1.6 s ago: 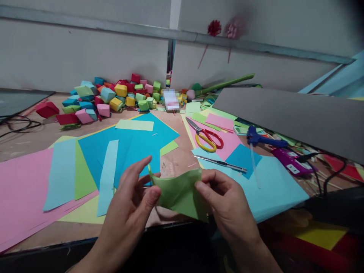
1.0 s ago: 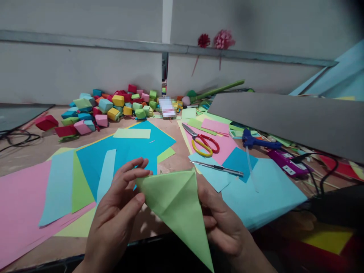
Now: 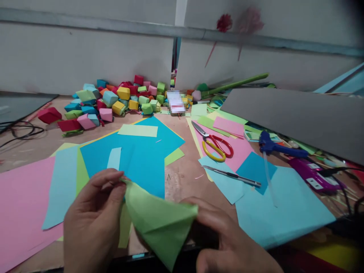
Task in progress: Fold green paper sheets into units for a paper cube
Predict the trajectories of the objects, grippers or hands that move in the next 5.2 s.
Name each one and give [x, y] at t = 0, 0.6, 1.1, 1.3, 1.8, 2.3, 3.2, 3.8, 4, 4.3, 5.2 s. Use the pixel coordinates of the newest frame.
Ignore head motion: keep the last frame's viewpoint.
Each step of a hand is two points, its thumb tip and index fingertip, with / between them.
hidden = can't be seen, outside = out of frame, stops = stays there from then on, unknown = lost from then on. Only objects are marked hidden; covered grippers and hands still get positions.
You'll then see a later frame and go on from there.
light green square paper sheet: [162, 222] [180, 253] [144, 141] [150, 148] [155, 167] [161, 174] [163, 174] [172, 196] [171, 195] [171, 199] [172, 198]
left hand: [125, 182]/[121, 175] [136, 238]/[149, 215] [138, 168]/[138, 161] [145, 157]/[147, 151] [141, 168]/[142, 170] [138, 172]/[143, 167] [140, 176]/[151, 171] [150, 181]/[159, 179] [151, 182]/[160, 180] [153, 183]/[157, 186] [157, 189]/[163, 193]
right hand: outside/[173, 224] [192, 206]/[197, 217] [199, 167]/[193, 138] [178, 148]/[173, 136] [173, 168]/[172, 158] [188, 165]/[186, 159] [195, 171]/[189, 148] [189, 168]/[186, 173] [190, 171]/[184, 174] [190, 180]/[185, 183] [192, 180]/[190, 186]

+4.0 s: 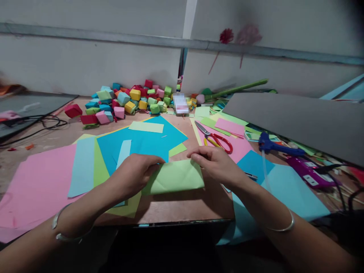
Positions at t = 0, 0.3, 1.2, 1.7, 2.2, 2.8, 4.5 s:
light green square paper sheet: [174, 177] [174, 184] [174, 183] [180, 184] [179, 184] [181, 183] [182, 182]
left hand: [158, 166]/[165, 166] [158, 169]/[162, 173] [162, 174]/[167, 178] [176, 176]/[168, 174] [176, 193]/[168, 176] [177, 194]/[167, 177] unknown
right hand: [191, 157]/[186, 160] [191, 168]/[187, 170] [193, 169]/[191, 174] [193, 169]/[189, 174] [190, 173]/[189, 180] [217, 201]/[210, 202] [203, 207]/[193, 194]

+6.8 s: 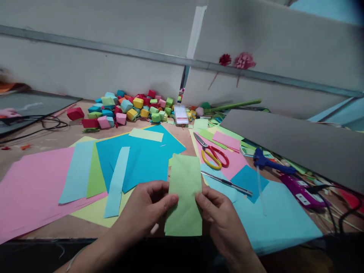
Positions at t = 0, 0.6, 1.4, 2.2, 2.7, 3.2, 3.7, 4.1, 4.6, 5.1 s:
light green square paper sheet: [185, 195] [182, 206] [190, 219] [169, 202] [175, 208] [178, 197] [178, 196] [179, 201] [178, 207] [179, 213]
left hand: [181, 194]/[178, 193] [177, 193]/[173, 196] [176, 198]/[187, 190] [172, 197]/[168, 174] [158, 194]/[147, 160] [164, 235]/[174, 207] [160, 202]/[162, 208] [165, 191]/[162, 195] [162, 192]/[168, 192] [164, 194]/[166, 201]
right hand: [196, 193]/[191, 197] [191, 197]/[190, 200] [193, 195]/[183, 200] [182, 221]/[167, 224] [205, 214]/[201, 221] [204, 210]/[190, 205] [204, 205]/[196, 207] [198, 199]/[197, 204] [200, 201]/[199, 200] [202, 197]/[197, 199]

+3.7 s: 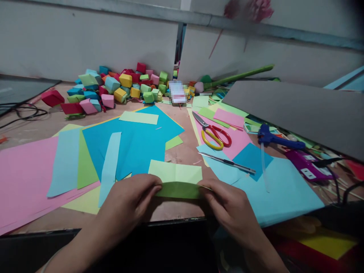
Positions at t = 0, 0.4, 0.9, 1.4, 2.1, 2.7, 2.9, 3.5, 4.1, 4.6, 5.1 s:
light green square paper sheet: [176, 180] [178, 186] [177, 192] [178, 199] [174, 193] [179, 194] [179, 193] [183, 195] [180, 195] [159, 141] [158, 140]
left hand: [157, 188]/[159, 194] [162, 177]/[159, 180] [158, 178]/[166, 177] [160, 181]/[164, 187] [156, 177]/[157, 185] [170, 191]/[168, 190] [168, 193]/[167, 190] [170, 191]/[168, 185] [169, 191]/[168, 179] [153, 135]/[157, 131] [150, 129]/[153, 130]
right hand: [204, 189]/[196, 191] [199, 182]/[198, 187] [201, 184]/[199, 183] [202, 181]/[197, 183] [194, 179]/[191, 185] [194, 179]/[191, 185] [194, 187]/[181, 183] [193, 179]/[189, 180] [193, 183]/[189, 185] [174, 129]/[168, 131] [167, 128]/[167, 130]

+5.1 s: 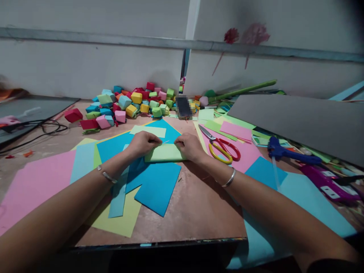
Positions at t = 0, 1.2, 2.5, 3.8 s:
left hand: [159, 143]/[162, 143] [167, 157]/[172, 152] [172, 159]/[163, 148] [160, 158]/[165, 145]
right hand: [175, 142]/[175, 144] [177, 143]/[177, 146] [180, 165]/[181, 167] [181, 165]/[182, 169]

